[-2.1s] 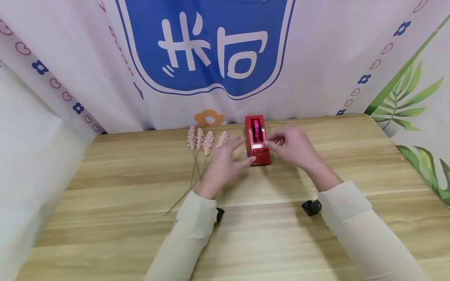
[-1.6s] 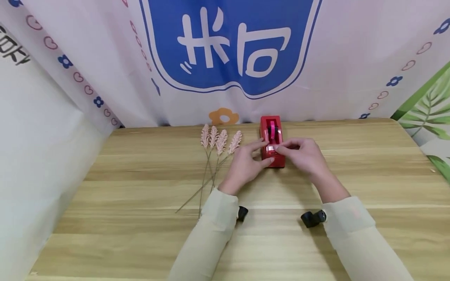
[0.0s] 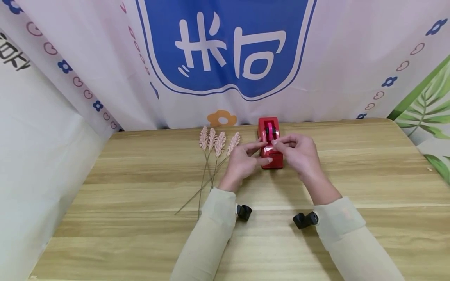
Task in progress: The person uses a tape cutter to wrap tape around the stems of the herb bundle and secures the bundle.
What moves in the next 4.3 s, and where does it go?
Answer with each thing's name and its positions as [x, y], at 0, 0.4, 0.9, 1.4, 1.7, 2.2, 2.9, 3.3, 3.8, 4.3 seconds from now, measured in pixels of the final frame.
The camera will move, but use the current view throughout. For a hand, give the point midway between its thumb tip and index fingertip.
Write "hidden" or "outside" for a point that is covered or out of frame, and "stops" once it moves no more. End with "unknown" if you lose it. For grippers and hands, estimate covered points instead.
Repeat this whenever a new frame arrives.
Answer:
clear tape strip: [271, 140] [274, 147] [274, 154] [274, 156] [275, 158] [276, 161] [277, 168] [277, 174] [278, 177] [278, 179]
right hand: [268, 143] [271, 151] [271, 160] [270, 163] [271, 167] [273, 171] [275, 180] [275, 189] [276, 195] [277, 198]

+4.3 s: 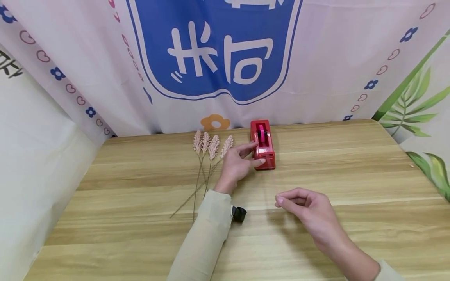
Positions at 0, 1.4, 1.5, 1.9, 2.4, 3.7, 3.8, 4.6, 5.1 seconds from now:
pink herb sprig bundle: [207, 163] [207, 163] [207, 163] [207, 163] [208, 162] [208, 156] [209, 156] [213, 155] [215, 154]
left hand: [255, 152] [226, 156] [211, 158] [194, 167] [202, 171] [199, 165] [199, 167] [197, 169] [198, 171]

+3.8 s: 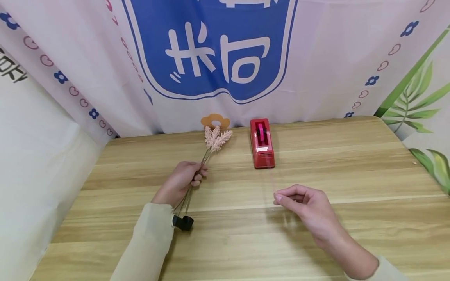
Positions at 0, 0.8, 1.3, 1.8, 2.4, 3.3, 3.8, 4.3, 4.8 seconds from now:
pink herb sprig bundle: [209, 155] [215, 154] [217, 154] [221, 153] [223, 154] [204, 174] [215, 189] [237, 192] [252, 192]
clear tape strip: [269, 176] [269, 176] [269, 176] [269, 176] [269, 175] [266, 150] [266, 144] stops
left hand: [198, 166] [197, 168] [198, 170] [196, 170] [199, 169] [180, 185] [192, 196] [208, 194] [220, 192]
right hand: [269, 195] [269, 195] [269, 195] [269, 195] [269, 193] [267, 156] [266, 147] stops

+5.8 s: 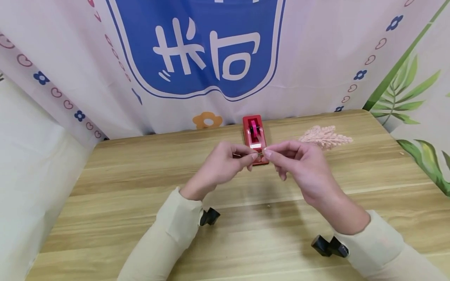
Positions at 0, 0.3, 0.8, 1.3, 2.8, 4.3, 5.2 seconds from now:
pink herb sprig bundle: [304, 140] [298, 143] [301, 151] [301, 154] [300, 159] [323, 147] [269, 173]
left hand: [251, 160] [254, 159] [254, 165] [252, 168] [252, 169] [253, 183] [253, 179]
right hand: [259, 152] [259, 159] [259, 164] [258, 166] [258, 167] [267, 184] [268, 180]

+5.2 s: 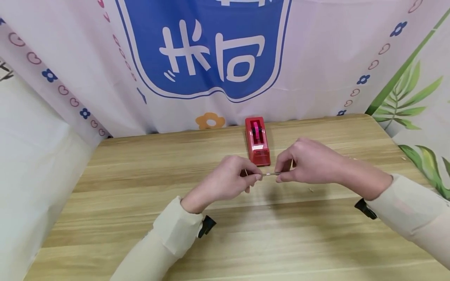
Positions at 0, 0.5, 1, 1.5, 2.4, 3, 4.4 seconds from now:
pink herb sprig bundle: [271, 174] [271, 174] [338, 151] [293, 165] [337, 151] [269, 164] [329, 147]
left hand: [255, 180] [254, 179] [257, 176] [256, 172] [257, 172] [257, 169] [255, 165]
right hand: [270, 181] [270, 180] [270, 175] [270, 174] [270, 170] [267, 167] [267, 163]

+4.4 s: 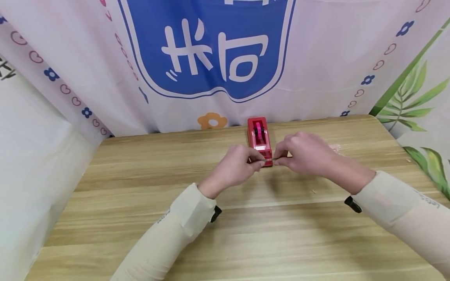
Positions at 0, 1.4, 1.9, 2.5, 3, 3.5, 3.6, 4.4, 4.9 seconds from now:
pink herb sprig bundle: [333, 148] [330, 146] [324, 142] [317, 136] [329, 143] [319, 136] [320, 136] [270, 151] [321, 132]
left hand: [257, 165] [254, 160] [254, 160] [255, 160] [252, 158] [252, 157] [253, 157] [250, 157] [249, 158]
right hand: [269, 164] [268, 161] [269, 159] [270, 157] [265, 155] [266, 155] stops

